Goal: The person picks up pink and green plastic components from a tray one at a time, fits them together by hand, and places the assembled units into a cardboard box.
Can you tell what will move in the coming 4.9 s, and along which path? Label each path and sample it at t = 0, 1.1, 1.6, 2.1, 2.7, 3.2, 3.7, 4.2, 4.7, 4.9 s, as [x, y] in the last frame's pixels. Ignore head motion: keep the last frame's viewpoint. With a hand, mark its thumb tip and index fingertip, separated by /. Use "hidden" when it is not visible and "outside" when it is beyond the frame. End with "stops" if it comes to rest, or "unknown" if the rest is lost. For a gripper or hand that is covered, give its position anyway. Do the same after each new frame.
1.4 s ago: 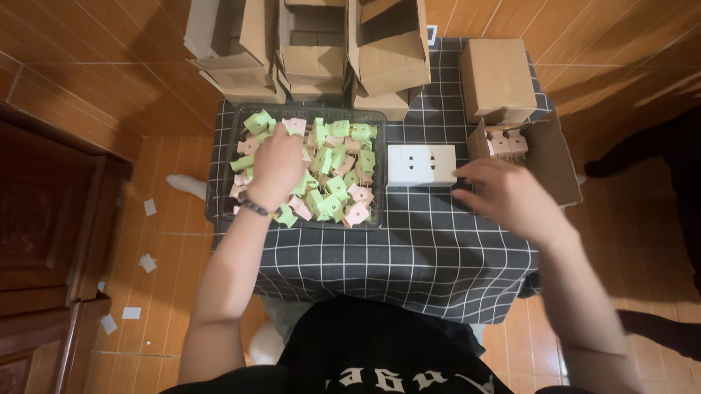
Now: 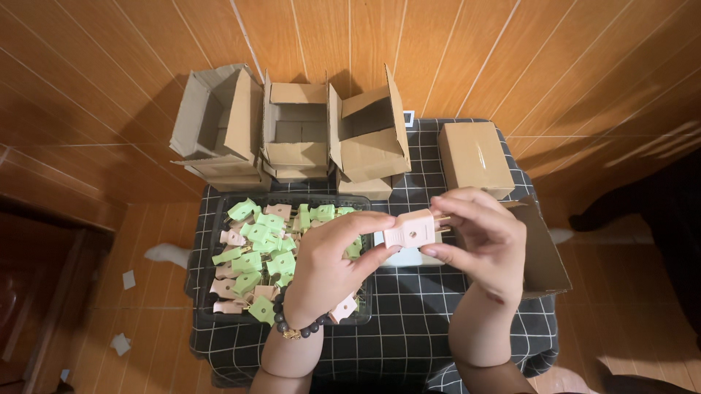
pink two-pin plug: [413, 230] [410, 242] [412, 235] [412, 237] [402, 235] [400, 239] [396, 246] [398, 249] [406, 238] [405, 235]
right hand: [425, 250]/[434, 206] [417, 264]/[426, 231] [421, 250]/[428, 219] [424, 255]/[428, 217] [416, 244]/[419, 209] [410, 254]/[417, 220] [408, 252]/[411, 222] [402, 247]/[405, 214] [419, 261]/[424, 236] [424, 251]/[429, 224]

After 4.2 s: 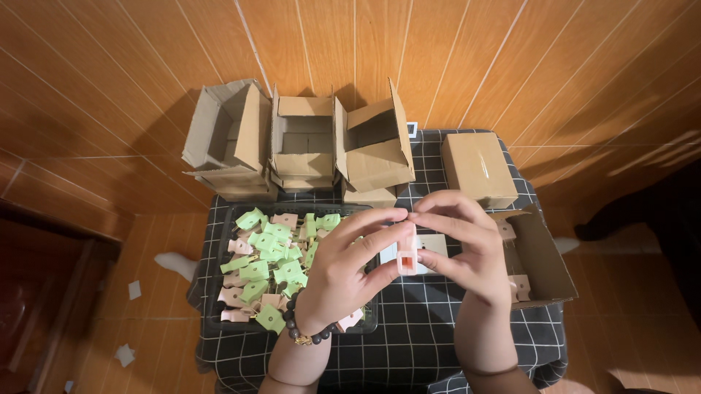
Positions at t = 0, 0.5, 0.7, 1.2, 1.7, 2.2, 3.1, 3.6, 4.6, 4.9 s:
pink two-pin plug: [406, 251] [414, 241] [413, 238] [415, 244] [421, 248] [423, 252] [426, 247] [421, 244] [414, 254] [406, 239]
left hand: [410, 258]/[413, 225] [409, 252]/[415, 222] [402, 249]/[402, 216] [404, 255]/[402, 219] [406, 262]/[401, 224] [415, 262]/[405, 230] [420, 271]/[407, 222] [413, 253]/[409, 219] [421, 264]/[417, 235] [413, 247]/[409, 216]
right hand: [410, 250]/[412, 218] [426, 264]/[432, 238] [431, 253]/[435, 227] [431, 262]/[434, 237] [439, 265]/[444, 239] [443, 277]/[447, 252] [443, 267]/[445, 238] [433, 268]/[440, 238] [425, 235]/[399, 215] [432, 262]/[425, 208]

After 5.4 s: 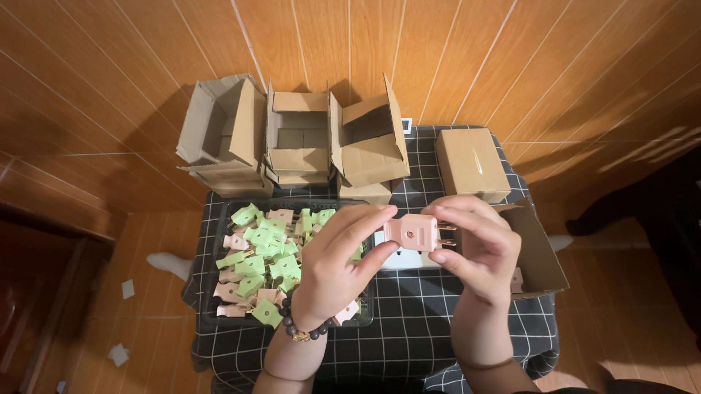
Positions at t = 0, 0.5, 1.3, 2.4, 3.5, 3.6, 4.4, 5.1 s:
pink two-pin plug: [413, 232] [417, 242] [417, 247] [414, 244] [435, 246] [435, 247] [412, 242] [405, 245]
left hand: [396, 240]/[392, 208] [399, 256]/[385, 219] [398, 238]/[403, 222] [408, 257]/[406, 230] [419, 254]/[415, 224] [423, 261]/[415, 223] [390, 242]/[405, 253] [401, 262]/[404, 231]
right hand: [427, 256]/[435, 216] [438, 262]/[432, 220] [413, 273]/[430, 247] [426, 255]/[428, 216] [444, 253]/[405, 255] [437, 248]/[410, 259] [438, 253]/[411, 238] [424, 251]/[410, 277]

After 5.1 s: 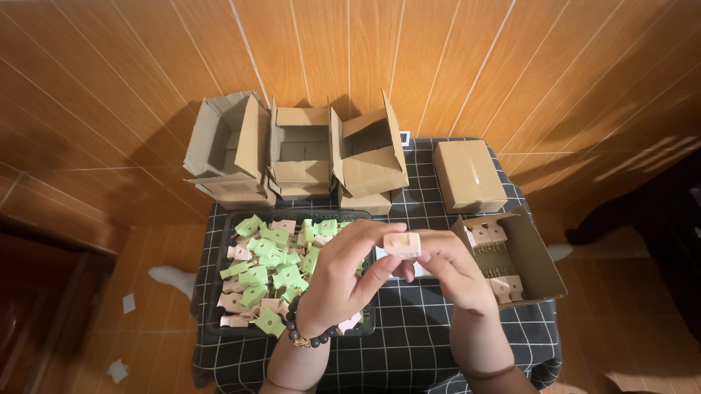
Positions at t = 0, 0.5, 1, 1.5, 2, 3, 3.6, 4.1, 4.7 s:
pink two-pin plug: [402, 245] [403, 246] [407, 247] [405, 253] [404, 266] hidden hidden [403, 243] [421, 248]
left hand: [398, 260]/[401, 232] [386, 243]/[395, 223] [394, 259]/[394, 225] [398, 271]/[401, 238] [404, 282]/[405, 263] [403, 248]/[400, 251] [396, 242]/[394, 244] [403, 256]/[400, 238] [419, 254]/[427, 240]
right hand: [421, 251]/[408, 278] [405, 266]/[405, 245] [407, 271]/[421, 226] [403, 279]/[416, 240] [401, 291]/[413, 252] [400, 286]/[399, 272] [400, 286]/[400, 272] [403, 288]/[402, 275] [406, 289]/[403, 278]

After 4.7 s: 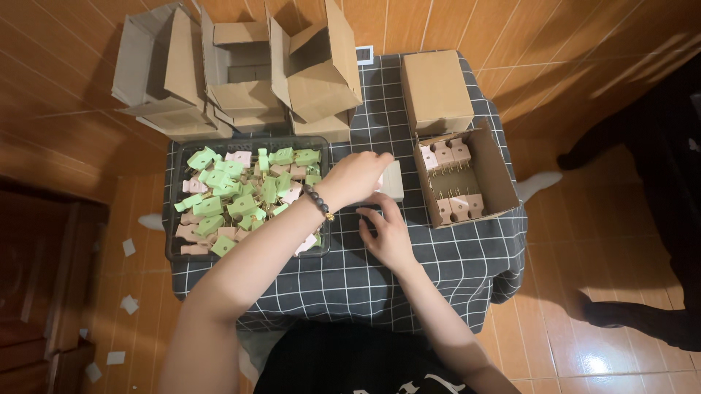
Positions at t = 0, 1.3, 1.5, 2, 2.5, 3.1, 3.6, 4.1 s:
pink two-pin plug: [379, 178] [380, 175] [380, 174] [381, 227] [478, 178] hidden hidden hidden
left hand: [376, 185]/[384, 170] [383, 190]/[377, 172] [387, 189]/[374, 166] [382, 246]/[376, 222] [334, 247]/[329, 229] [299, 236]/[299, 226] [283, 226]/[308, 215] [273, 193]/[280, 184]
right hand: [363, 220]/[358, 210] [377, 214]/[378, 196] [380, 217]/[382, 201] [388, 222]/[392, 209] [482, 185]/[476, 174] [481, 190]/[481, 185] [488, 184]/[480, 186] [375, 202]/[381, 178]

